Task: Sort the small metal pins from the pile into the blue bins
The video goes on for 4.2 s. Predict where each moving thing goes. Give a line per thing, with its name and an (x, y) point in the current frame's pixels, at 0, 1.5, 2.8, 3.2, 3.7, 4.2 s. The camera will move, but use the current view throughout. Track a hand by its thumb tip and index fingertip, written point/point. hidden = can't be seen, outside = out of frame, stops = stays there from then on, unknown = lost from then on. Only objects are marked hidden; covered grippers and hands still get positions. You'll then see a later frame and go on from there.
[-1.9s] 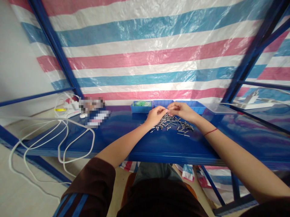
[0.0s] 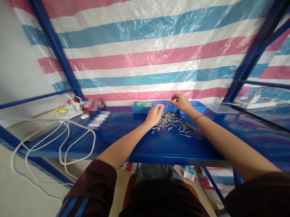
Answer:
small metal pin: hidden (168, 109) (169, 100) hidden hidden hidden
left hand: (163, 107)/(165, 107) (168, 110)/(167, 111) (165, 111)/(167, 109) (168, 113)/(169, 113) stops
right hand: (170, 101)/(171, 100) (167, 111)/(168, 114) (170, 104)/(169, 101) (174, 123)/(175, 124) (174, 123)/(175, 124) (168, 114)/(170, 114)

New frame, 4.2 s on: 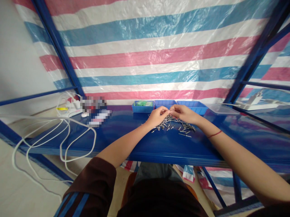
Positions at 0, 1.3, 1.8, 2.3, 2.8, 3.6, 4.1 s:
small metal pin: (169, 111) (172, 106) (169, 101) hidden hidden hidden hidden
left hand: (169, 112)/(169, 113) (166, 110)/(167, 109) (168, 112)/(169, 110) (169, 114)/(170, 113) (169, 115)/(171, 114) (169, 116)/(171, 115) (174, 118)/(172, 115)
right hand: (168, 113)/(171, 114) (172, 107)/(173, 107) (170, 105)/(168, 101) (187, 118)/(184, 118) (187, 120)/(184, 121) (180, 121)/(181, 123) (173, 111)/(173, 112)

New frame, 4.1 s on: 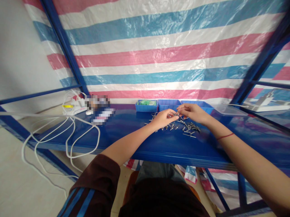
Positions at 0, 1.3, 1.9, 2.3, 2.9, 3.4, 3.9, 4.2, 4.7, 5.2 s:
small metal pin: (178, 113) (173, 111) (175, 99) hidden hidden hidden hidden hidden hidden hidden
small metal pin: hidden hidden hidden hidden hidden (176, 112) (173, 108) (173, 109) (174, 108) (173, 107)
left hand: (178, 118)/(176, 115) (172, 113)/(172, 115) (164, 112)/(167, 109) (168, 115)/(171, 114) (169, 116)/(172, 115) (176, 118)/(175, 115) (172, 110)/(173, 110) (172, 109)/(172, 110) stops
right hand: (178, 111)/(177, 111) (172, 112)/(173, 112) (176, 100)/(175, 100) (191, 124)/(190, 124) (184, 121)/(183, 122) (178, 110)/(176, 112) (174, 108)/(174, 110) (172, 110)/(173, 113) (171, 109)/(172, 114) (173, 108)/(174, 109)

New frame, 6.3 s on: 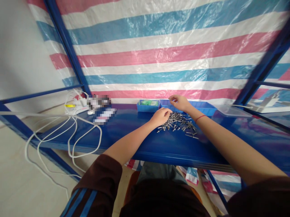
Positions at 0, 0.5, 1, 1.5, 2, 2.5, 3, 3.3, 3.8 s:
small metal pin: hidden hidden hidden hidden (178, 115) (177, 111) (178, 110) (178, 109) (178, 107)
left hand: (169, 113)/(172, 113) (171, 116)/(173, 117) (172, 117)/(174, 118) (172, 118)/(175, 119) (176, 118)/(177, 117) (176, 111)/(175, 112) (176, 108)/(176, 109) (178, 110)/(176, 110) (175, 108)/(176, 108)
right hand: (171, 102)/(168, 100) (187, 109)/(188, 111) (187, 124)/(185, 124) (184, 123)/(183, 124) (181, 117)/(181, 118) (177, 113)/(178, 114) (177, 110)/(177, 114) (177, 110)/(177, 113) (180, 108)/(180, 106)

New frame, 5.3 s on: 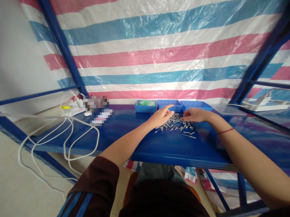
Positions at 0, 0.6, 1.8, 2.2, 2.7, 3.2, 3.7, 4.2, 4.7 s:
small metal pin: hidden (178, 114) (171, 107) (171, 107) (175, 96) hidden hidden hidden hidden
left hand: (173, 113)/(175, 106) (177, 120)/(178, 111) (168, 107)/(169, 108) (170, 108)/(172, 111) (163, 103)/(165, 105) (170, 107)/(171, 109) (173, 110)/(174, 113) (174, 113)/(172, 110) (171, 108)/(171, 108)
right hand: (181, 121)/(188, 123) (177, 117)/(178, 117) (172, 108)/(172, 108) (172, 108)/(171, 107) (176, 97)/(175, 96) (179, 119)/(176, 119) (178, 122)/(175, 122) (173, 113)/(175, 110) (171, 109)/(172, 112)

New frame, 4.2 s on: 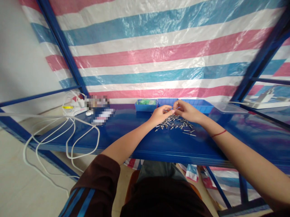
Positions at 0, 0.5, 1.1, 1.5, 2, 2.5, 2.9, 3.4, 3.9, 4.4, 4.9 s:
small metal pin: (174, 109) (172, 106) (172, 105) (172, 105) (173, 108) (172, 97) hidden hidden hidden hidden hidden
left hand: (174, 111)/(172, 109) (171, 106)/(171, 106) (170, 106)/(170, 105) (170, 107)/(170, 106) (170, 108)/(172, 111) (164, 105)/(166, 105) (163, 106)/(166, 107) (166, 109)/(169, 110) (167, 111)/(171, 111) (171, 107)/(171, 107) (170, 104)/(171, 104)
right hand: (173, 111)/(175, 109) (171, 107)/(172, 110) (172, 108)/(173, 106) (174, 107)/(174, 103) (173, 110)/(175, 109) (172, 98)/(172, 97) (181, 109)/(182, 110) (183, 121)/(181, 122) (180, 120)/(177, 120) (171, 106)/(172, 107) (171, 105)/(171, 107)

